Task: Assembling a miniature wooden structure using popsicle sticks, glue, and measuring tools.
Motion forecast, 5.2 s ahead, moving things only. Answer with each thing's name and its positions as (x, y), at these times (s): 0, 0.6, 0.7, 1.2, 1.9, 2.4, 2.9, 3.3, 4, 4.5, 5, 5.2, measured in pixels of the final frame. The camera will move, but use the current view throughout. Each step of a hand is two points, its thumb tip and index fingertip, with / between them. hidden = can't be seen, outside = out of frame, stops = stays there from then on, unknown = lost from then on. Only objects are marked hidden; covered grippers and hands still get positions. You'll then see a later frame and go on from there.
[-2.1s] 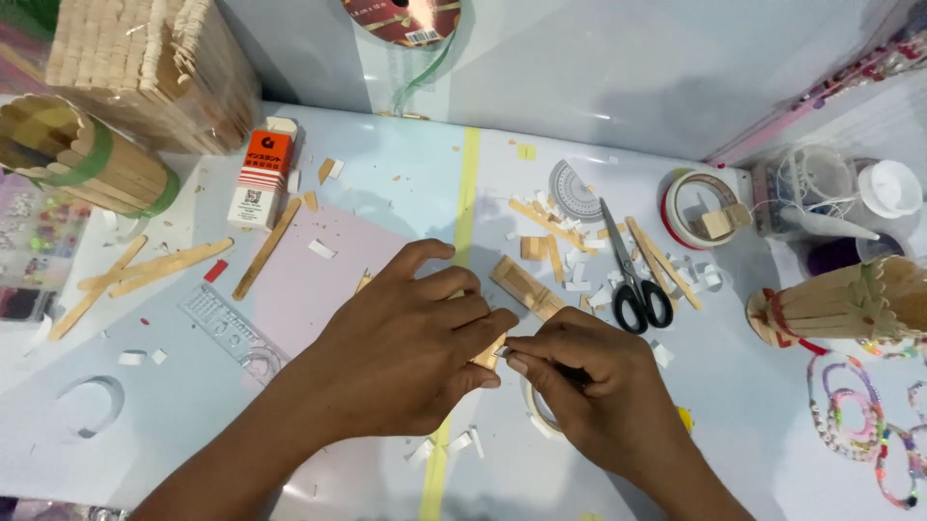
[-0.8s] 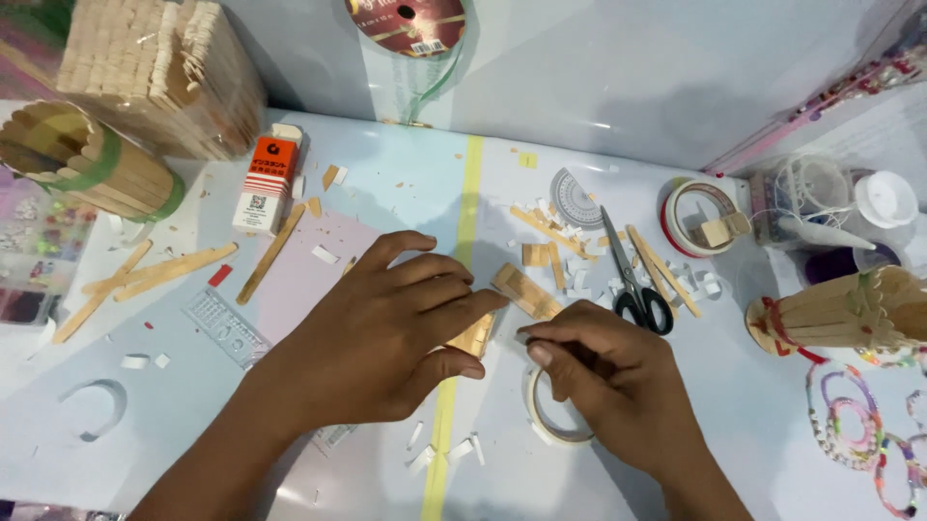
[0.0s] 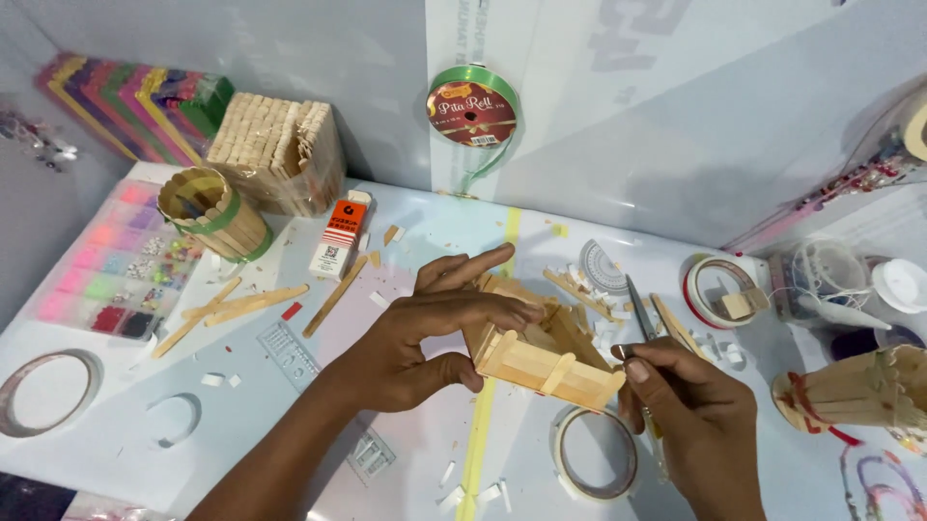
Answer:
popsicle stick box with red strips: (545, 347) (565, 334) (562, 334) (549, 340) (544, 341) (548, 343) (546, 343) (548, 345) (551, 332) (538, 321) (544, 295) (573, 273)
yellow craft knife: (647, 412) (650, 419) (647, 412) (618, 416) (609, 426) (621, 430) (624, 433) (623, 435) (611, 406) (614, 392) (615, 392) (617, 400)
left hand: (492, 374)/(522, 328) (511, 373)/(533, 323) (517, 374)/(536, 327) (507, 348)/(513, 325) (488, 317)/(503, 313) (488, 319)/(502, 317) (482, 316)/(497, 313) (486, 323)/(504, 311) (522, 344)/(550, 333) (489, 299)/(486, 244) (553, 368)/(475, 241) (528, 342)/(484, 234)
right hand: (634, 367)/(625, 355) (650, 345)/(625, 335) (631, 348)/(624, 328) (602, 342)/(602, 333) (619, 340)/(603, 336) (625, 348)/(606, 345) (623, 357)/(601, 345) (623, 353)/(605, 344) (562, 386)/(557, 349) (570, 379)/(564, 361) (573, 372)/(572, 354) (580, 367)/(577, 345)

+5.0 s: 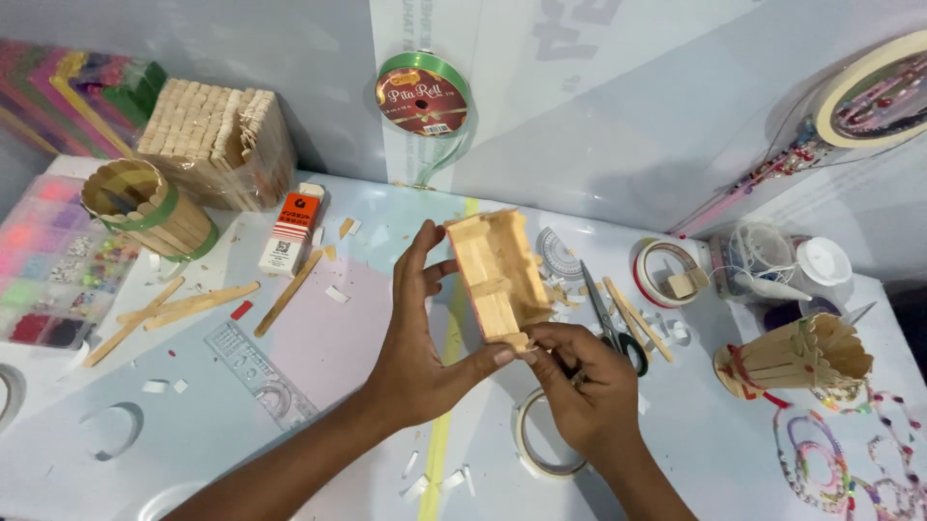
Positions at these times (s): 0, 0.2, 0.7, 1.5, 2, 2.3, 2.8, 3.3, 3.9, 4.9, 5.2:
popsicle stick box with red strips: (498, 279) (526, 258) (539, 256) (475, 294) (457, 252) (453, 245) (461, 262) stops
yellow craft knife: (569, 370) (571, 378) (568, 375) (561, 383) (571, 354) (529, 394) (516, 397) (512, 405) (509, 433) (511, 429) (512, 421)
left hand: (508, 349)/(428, 227) (483, 325)/(436, 220) (486, 332)/(486, 308) (473, 348)/(473, 225) (483, 255)/(467, 263) (462, 244)/(424, 207) (465, 259)/(416, 225) stops
right hand: (529, 354)/(529, 336) (536, 349)/(533, 327) (531, 346)/(529, 325) (511, 369)/(510, 352) (529, 336)/(535, 306) (526, 345)/(499, 362) (494, 368)/(471, 360) (490, 366)/(468, 375) (489, 366)/(471, 389) (494, 364)/(470, 386) (506, 359)/(482, 372)

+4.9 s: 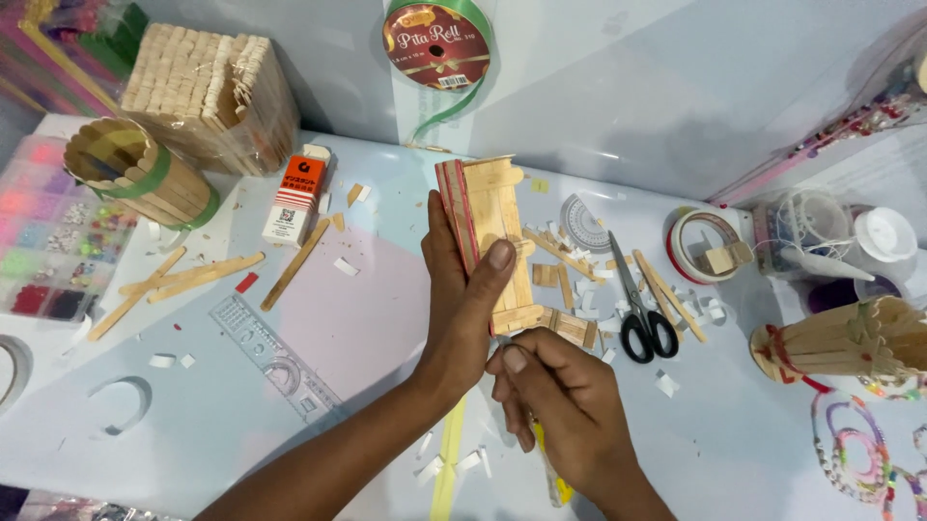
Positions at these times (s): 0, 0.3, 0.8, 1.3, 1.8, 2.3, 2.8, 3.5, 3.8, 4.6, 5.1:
popsicle stick box with red strips: (488, 243) (486, 240) (487, 241) (477, 225) (470, 218) (467, 216) (462, 219) (450, 223) (459, 226) (569, 289) (564, 346)
yellow craft knife: (536, 426) (537, 416) (531, 420) (557, 394) (553, 397) (540, 401) (552, 382) (547, 390) (529, 407) (661, 358) (695, 332)
left hand: (500, 245)/(431, 193) (497, 239)/(432, 191) (502, 241)/(429, 189) (521, 252)/(400, 178) (534, 263)/(386, 171) (539, 264)/(376, 175) (520, 249)/(382, 179) (478, 230)/(388, 184) (468, 227)/(405, 187) (577, 324)/(547, 204) (555, 310)/(603, 319)
right hand: (517, 354)/(490, 376) (531, 348)/(503, 361) (514, 351)/(492, 372) (529, 348)/(517, 343) (528, 354)/(524, 340) (512, 363)/(513, 340) (534, 333)/(533, 321) (518, 352)/(508, 340) (522, 344)/(498, 347) (644, 302)/(645, 299) (620, 338)/(625, 282)

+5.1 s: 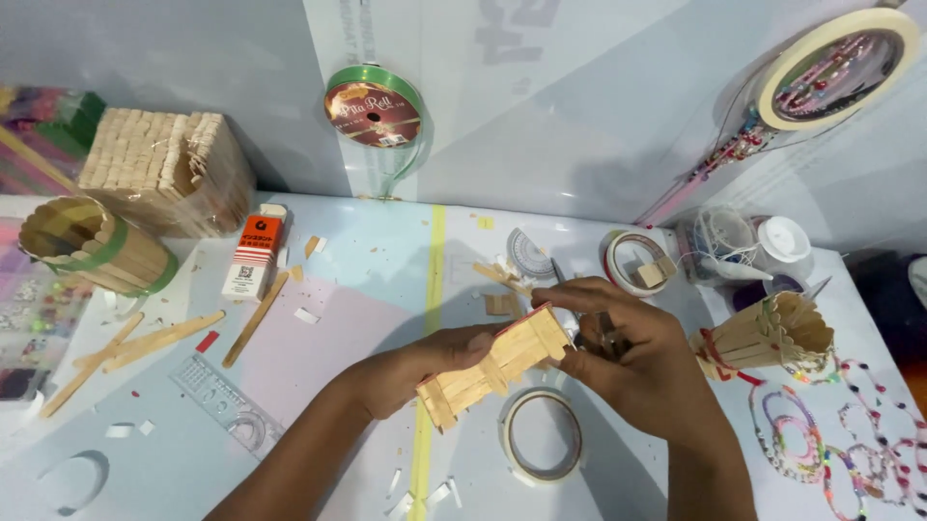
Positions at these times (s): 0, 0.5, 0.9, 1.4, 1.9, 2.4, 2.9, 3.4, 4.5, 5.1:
popsicle stick box with red strips: (495, 365) (483, 353) (460, 343) (434, 339) (440, 337) (440, 334) (401, 344) (405, 337) (413, 352) (410, 355)
yellow craft knife: (605, 340) (576, 361) (540, 363) (533, 372) (535, 359) (529, 346) (517, 359) (520, 375) (546, 414) (544, 411)
left hand: (486, 333)/(536, 338) (488, 348)/(482, 279) (485, 363)/(490, 311) (460, 364)/(463, 323) (464, 357)/(452, 313) (475, 354)/(442, 340) (452, 399)/(434, 411) (455, 349)/(460, 397) (468, 368)/(472, 395) (464, 366)/(469, 384)
right hand: (547, 353)/(544, 303) (512, 346)/(520, 312) (478, 358)/(494, 323) (518, 343)/(498, 312) (533, 332)/(517, 331) (500, 336)/(499, 330) (484, 350)/(473, 335) (483, 366)/(474, 346) (501, 400)/(492, 379) (500, 397)/(492, 377)

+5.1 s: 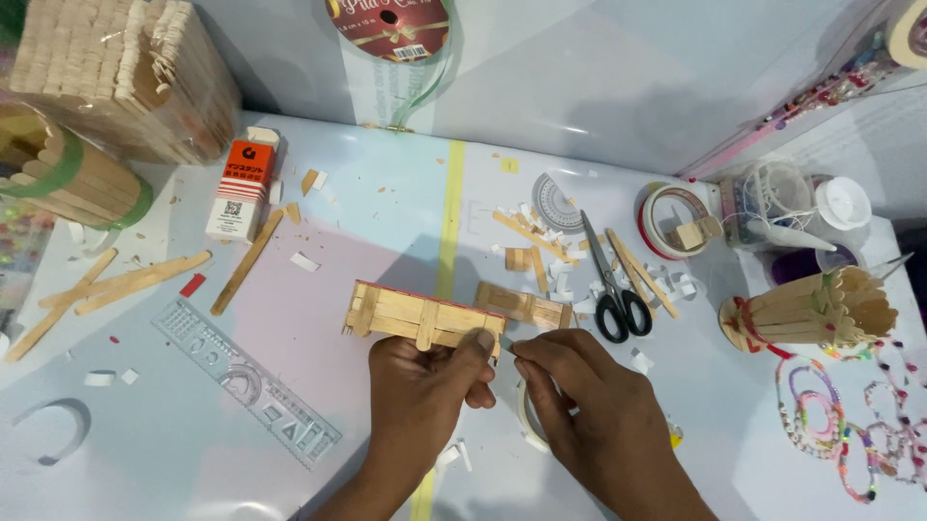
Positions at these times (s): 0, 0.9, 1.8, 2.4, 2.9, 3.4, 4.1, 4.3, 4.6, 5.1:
popsicle stick box with red strips: (424, 318) (422, 314) (417, 261) (414, 269) (412, 264) (414, 266) stops
yellow craft knife: (579, 394) (573, 394) (552, 358) stops
left hand: (486, 334)/(490, 354) (483, 327)/(486, 356) (472, 281)/(470, 328) (470, 288)/(475, 314) (469, 286)/(465, 330) (470, 285)/(471, 333) (471, 287)/(470, 325) stops
right hand: (527, 373)/(520, 351) (525, 365)/(516, 344) (512, 327)/(502, 315) (514, 326)/(509, 319) (515, 332)/(511, 323) (517, 328)/(508, 321) (514, 330)/(511, 324) (512, 326)/(508, 323) (514, 331)/(508, 316) (512, 323)/(508, 311)

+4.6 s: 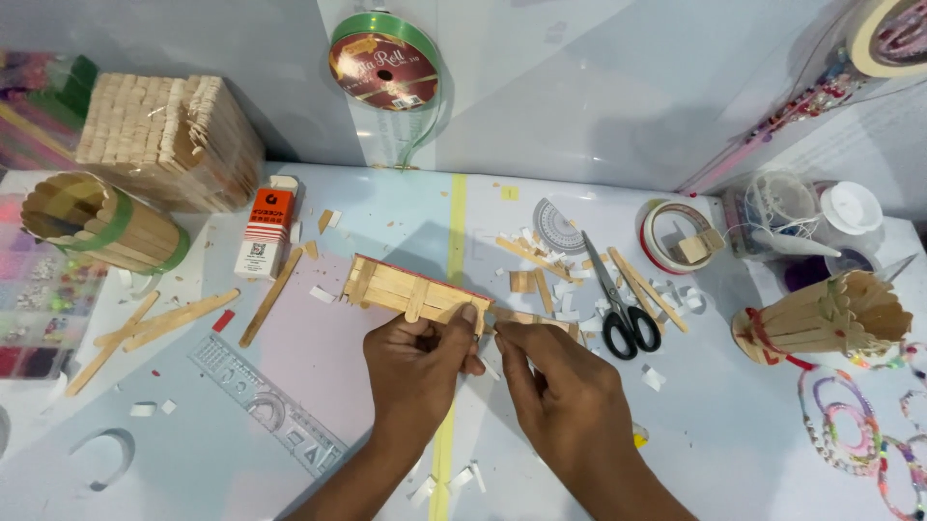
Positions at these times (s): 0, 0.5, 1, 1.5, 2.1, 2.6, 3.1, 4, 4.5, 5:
popsicle stick box with red strips: (416, 295) (417, 299) (431, 298) (462, 312) stops
yellow craft knife: (547, 379) (546, 375) (547, 366) (547, 363) (544, 362) (545, 363) (544, 361) (545, 362) (541, 360) (554, 354)
left hand: (471, 308)/(473, 347) (469, 305)/(475, 343) (460, 355)/(482, 296) (483, 337)/(475, 304) (482, 334)/(463, 314) (478, 335)/(452, 328) (476, 335)/(450, 329) (472, 335)/(449, 331) (469, 332)/(445, 327) (477, 339)/(451, 333)
right hand: (510, 349)/(503, 335) (507, 341)/(503, 330) (508, 337)/(502, 324) (507, 335)/(501, 316) (504, 332)/(500, 315) (505, 335)/(499, 314) (506, 331)/(499, 315) (507, 333)/(495, 306) (507, 326)/(495, 306) (517, 321)/(499, 305)

